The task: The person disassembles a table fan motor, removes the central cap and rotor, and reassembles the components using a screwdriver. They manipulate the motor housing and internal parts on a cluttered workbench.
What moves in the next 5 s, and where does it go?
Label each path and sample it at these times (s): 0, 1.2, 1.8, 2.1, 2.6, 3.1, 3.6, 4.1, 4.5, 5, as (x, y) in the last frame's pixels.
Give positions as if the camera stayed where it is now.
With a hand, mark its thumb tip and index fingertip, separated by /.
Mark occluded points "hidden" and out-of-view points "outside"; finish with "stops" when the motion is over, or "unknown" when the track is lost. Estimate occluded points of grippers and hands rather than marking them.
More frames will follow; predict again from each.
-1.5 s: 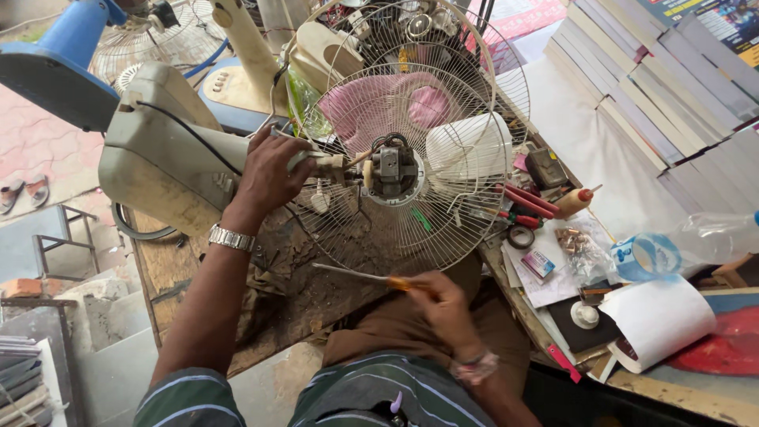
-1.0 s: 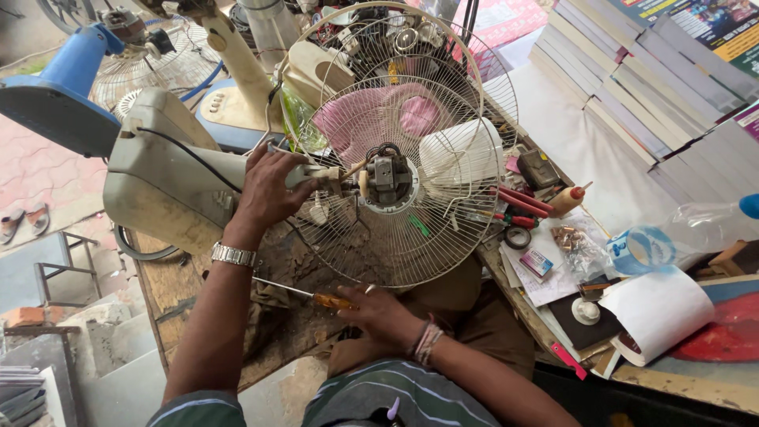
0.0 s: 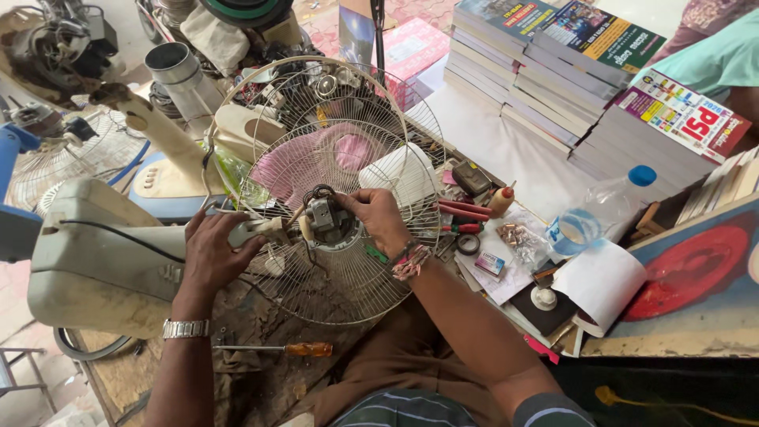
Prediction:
orange-handled screwdriver: (282, 349) (282, 349) (282, 349) (282, 349) (270, 345) (239, 379) (241, 368) (251, 390) (245, 396) (245, 396)
left hand: (262, 240)/(247, 219) (261, 242)/(245, 224) (245, 241)/(234, 228) (282, 334)/(284, 323) (277, 345)/(275, 344) (237, 383)/(234, 379) (305, 375)/(300, 355) (303, 386)/(300, 385) (296, 424)/(295, 421) outside/(302, 419)
right hand: (340, 197)/(338, 203) (350, 339)/(336, 330) (371, 346)/(360, 340) (374, 343)/(363, 337) (370, 340)/(360, 334) (372, 341)/(362, 334) (372, 332)/(364, 329) (382, 339)/(371, 334) (378, 342)/(367, 335) (377, 348)/(367, 340)

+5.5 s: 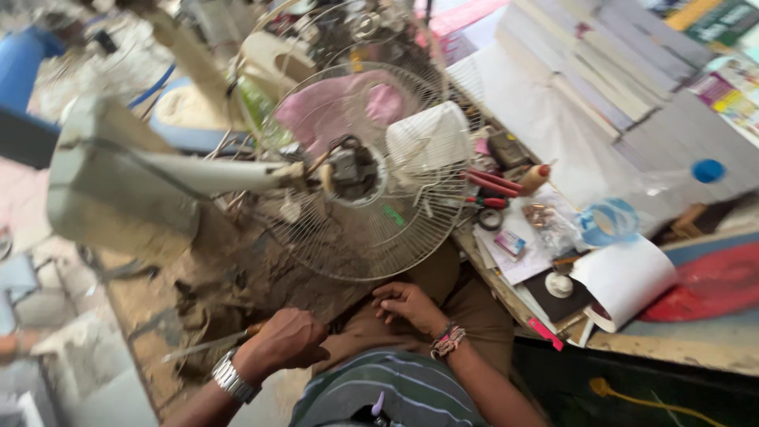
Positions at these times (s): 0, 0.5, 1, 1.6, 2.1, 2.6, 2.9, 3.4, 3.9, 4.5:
left hand: (314, 355)/(310, 344) (361, 234)/(357, 235) (363, 142)/(354, 152) (364, 140)/(365, 132) (366, 137)/(359, 124) (383, 258)/(363, 238) (373, 245)/(363, 243) (295, 229)/(292, 218) (355, 192)/(345, 144) (350, 193)/(342, 148)

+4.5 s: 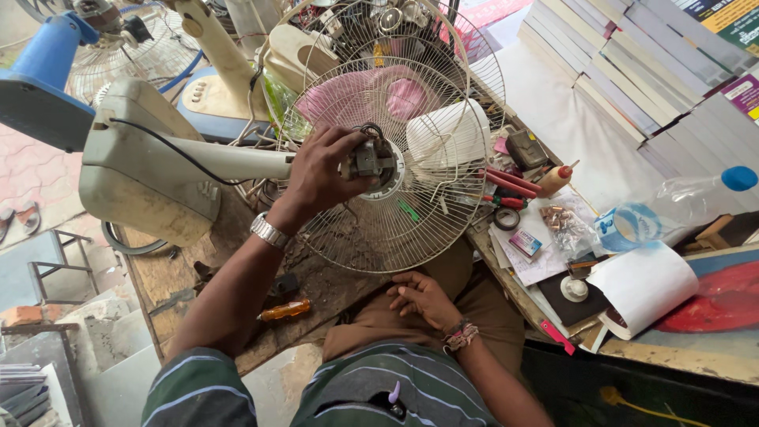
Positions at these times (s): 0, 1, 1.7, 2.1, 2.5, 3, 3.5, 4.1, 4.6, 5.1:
grey table fan with exposed motor and wire guard: (370, 160) (372, 159) (372, 159) (371, 159) (374, 165) (388, 172) (390, 172) (392, 171) (365, 168) (365, 168)
left hand: (371, 183)/(364, 137) (372, 182)/(360, 133) (373, 190)/(356, 121) (371, 187)/(356, 118) (383, 171)/(378, 118) (410, 152)/(408, 141) (403, 154)/(393, 142) (400, 155)/(399, 144) (284, 267)/(279, 264) (353, 218)/(331, 175)
right hand: (400, 288)/(393, 279) (384, 138)/(379, 122) (402, 144)/(396, 130) (397, 150)/(390, 139) (396, 147)/(394, 134) (401, 152)/(395, 141) (403, 149)/(400, 139) (407, 163)/(406, 157) (352, 307)/(349, 301) (359, 313)/(359, 306)

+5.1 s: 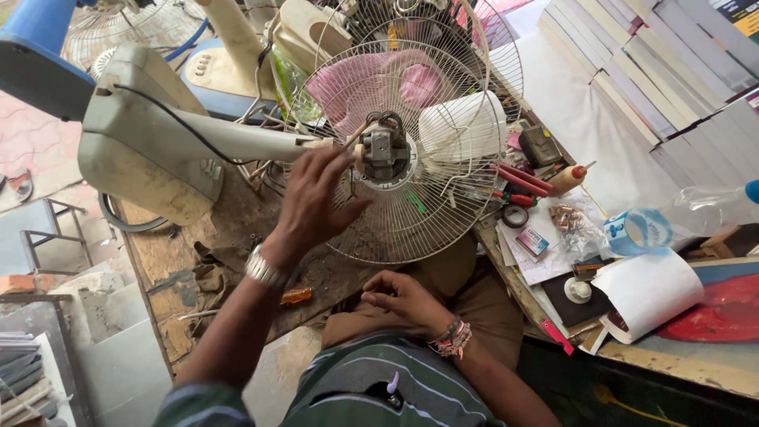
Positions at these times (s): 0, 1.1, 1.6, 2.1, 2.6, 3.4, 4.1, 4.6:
left hand: (367, 203)/(347, 157) (388, 174)/(380, 132) (368, 183)/(361, 131) (342, 171)/(340, 124) (361, 190)/(347, 128) (362, 192)/(360, 126) stops
right hand: (366, 299)/(366, 292) (401, 255)/(401, 248) (395, 204)/(406, 179) (363, 189)/(413, 125) (380, 197)/(406, 115) (374, 191)/(392, 123) (376, 191)/(389, 126) (377, 190)/(387, 130)

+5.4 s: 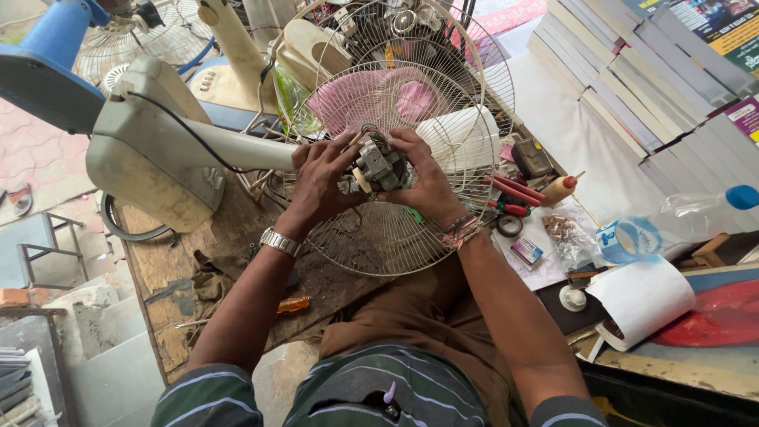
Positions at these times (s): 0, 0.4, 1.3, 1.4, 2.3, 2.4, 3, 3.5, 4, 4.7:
left hand: (367, 200)/(360, 139) (370, 199)/(360, 141) (369, 198)/(359, 141) (370, 199)/(359, 143) (361, 201)/(360, 151) (365, 199)/(359, 147) (360, 196)/(358, 139) (361, 195)/(357, 140) (358, 195)/(356, 139) (393, 203)/(359, 134)
right hand: (377, 201)/(387, 141) (375, 201)/(386, 137) (375, 201)/(395, 127) (373, 203)/(396, 127) (376, 204)/(398, 127) (376, 212)/(397, 125) (364, 201)/(400, 137) (363, 202)/(389, 135) (358, 207)/(398, 142) (384, 201)/(412, 162)

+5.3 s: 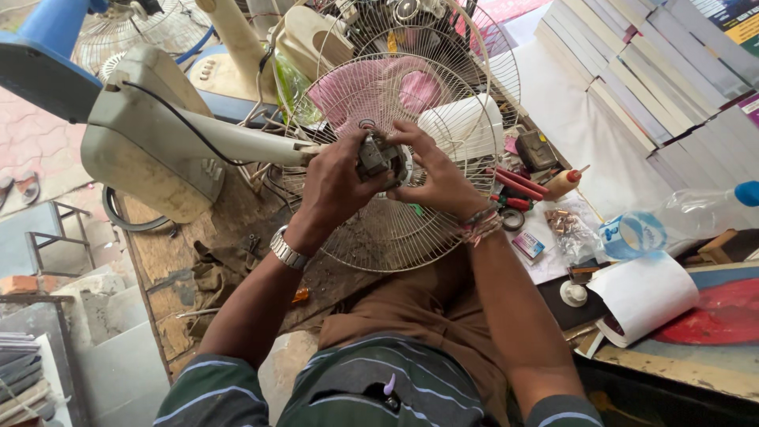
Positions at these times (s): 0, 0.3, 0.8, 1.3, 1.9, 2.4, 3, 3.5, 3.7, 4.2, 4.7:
left hand: (392, 179)/(367, 131) (385, 177)/(367, 130) (388, 174)/(370, 127) (390, 177)/(365, 128) (331, 118)/(344, 106) (354, 128)/(362, 128) (375, 127)/(384, 129) (395, 138)/(382, 136) (384, 142)/(375, 141) (394, 149)/(358, 105) (395, 181)/(336, 127)
right hand: (388, 200)/(386, 142) (393, 193)/(395, 130) (377, 198)/(415, 127) (379, 193)/(403, 128) (383, 198)/(397, 134) stops

